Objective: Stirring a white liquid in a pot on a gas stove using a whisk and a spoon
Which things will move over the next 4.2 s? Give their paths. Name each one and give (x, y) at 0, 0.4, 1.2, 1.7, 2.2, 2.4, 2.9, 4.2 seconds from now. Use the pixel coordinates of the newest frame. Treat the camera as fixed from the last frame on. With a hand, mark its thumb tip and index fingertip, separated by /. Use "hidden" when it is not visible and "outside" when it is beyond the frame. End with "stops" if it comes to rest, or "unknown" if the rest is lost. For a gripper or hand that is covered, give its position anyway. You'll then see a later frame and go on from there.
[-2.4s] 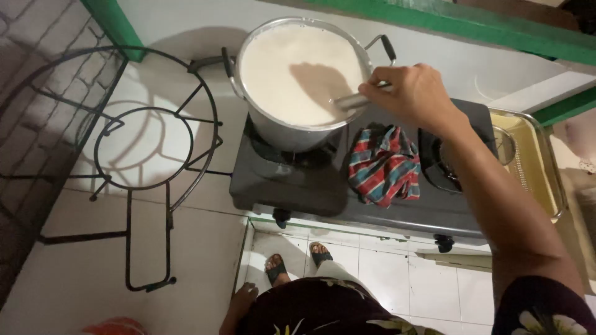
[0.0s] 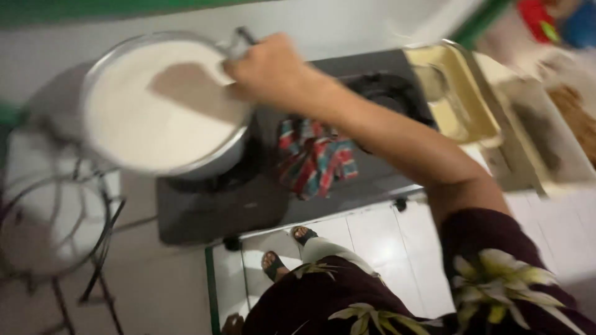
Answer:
long-handled metal spoon: (233, 90) (208, 125) (210, 53) (195, 107) (130, 116) (126, 106) (165, 41) hidden
right hand: (233, 86)/(243, 76) (200, 112)/(213, 104) (207, 34)/(210, 17) (176, 89)/(191, 80) (43, 68)/(86, 80) (21, 27)/(86, 54) outside unknown

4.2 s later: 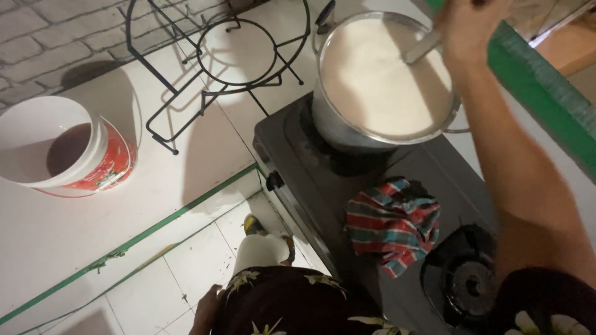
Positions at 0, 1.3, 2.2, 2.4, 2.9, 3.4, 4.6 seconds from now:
long-handled metal spoon: hidden (428, 45) (352, 69) (366, 40) (441, 86) (358, 80) (371, 106)

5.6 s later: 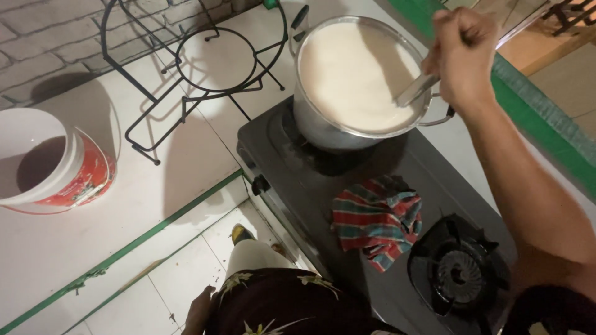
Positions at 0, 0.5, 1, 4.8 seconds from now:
long-handled metal spoon: (416, 88) (334, 74) (390, 45) (416, 60)
right hand: (439, 9)/(440, 58) outside/(362, 30) outside outside/(436, 25)

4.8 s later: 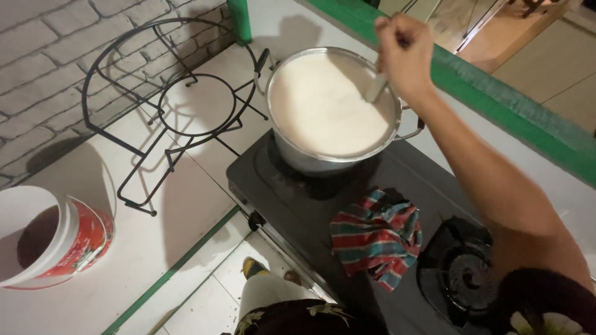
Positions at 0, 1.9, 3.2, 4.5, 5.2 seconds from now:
long-handled metal spoon: (377, 87) (375, 143) (334, 118) (349, 104) (401, 97)
right hand: (381, 18)/(389, 53) (384, 132)/(390, 111) (346, 102)/(350, 95) (359, 89)/(366, 88) (418, 67)/(428, 68)

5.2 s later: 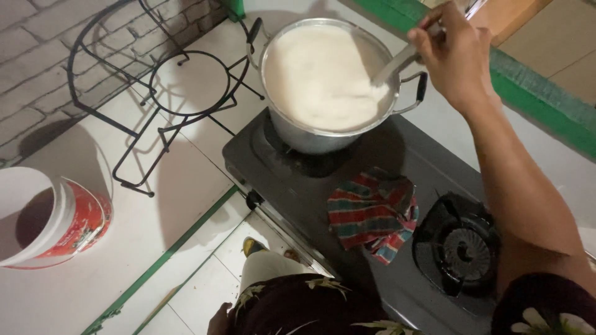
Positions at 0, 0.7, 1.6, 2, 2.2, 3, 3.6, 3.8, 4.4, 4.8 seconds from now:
long-handled metal spoon: (397, 64) (333, 73) (366, 39) (324, 80) (366, 104) (342, 36) (368, 101) (392, 79) (330, 44) (353, 96)
right hand: (415, 32)/(424, 32) (351, 52)/(356, 54) (378, 4)/(385, 21) (339, 53)/(344, 53) (381, 84)/(387, 76) (353, 0)/(364, 8) (381, 80)/(389, 69) (402, 50)/(416, 42) (338, 15)/(344, 18) (362, 73)/(368, 67)

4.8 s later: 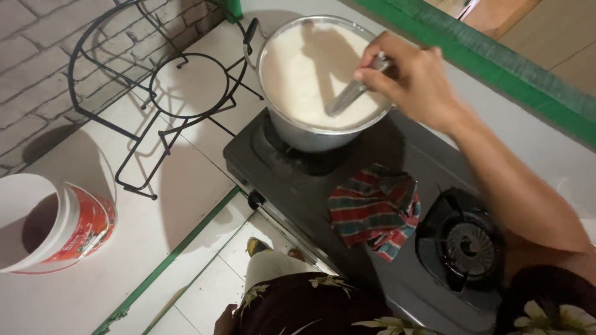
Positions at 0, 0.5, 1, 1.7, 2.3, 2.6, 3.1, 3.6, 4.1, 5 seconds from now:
long-handled metal spoon: (351, 93) (368, 42) (312, 78) (377, 38) (329, 85) (382, 82) (331, 42) (358, 99) (384, 44) (322, 111)
left hand: (240, 307)/(238, 306) (242, 306)/(239, 307) (241, 307)/(239, 307) (240, 308)/(238, 305) (238, 311)/(239, 312) (240, 308)/(239, 307) (241, 309)/(239, 310) (243, 307)/(240, 306) (241, 307)/(238, 307) (312, 127)/(309, 87)
right hand: (359, 70)/(365, 63) (372, 11)/(383, 8) (321, 53)/(327, 51) (388, 0)/(397, 9) (339, 53)/(347, 51) (393, 49)/(398, 43) (339, 7)/(352, 17) (369, 75)/(375, 69) (397, 10)/(406, 11) (308, 115)/(316, 95)

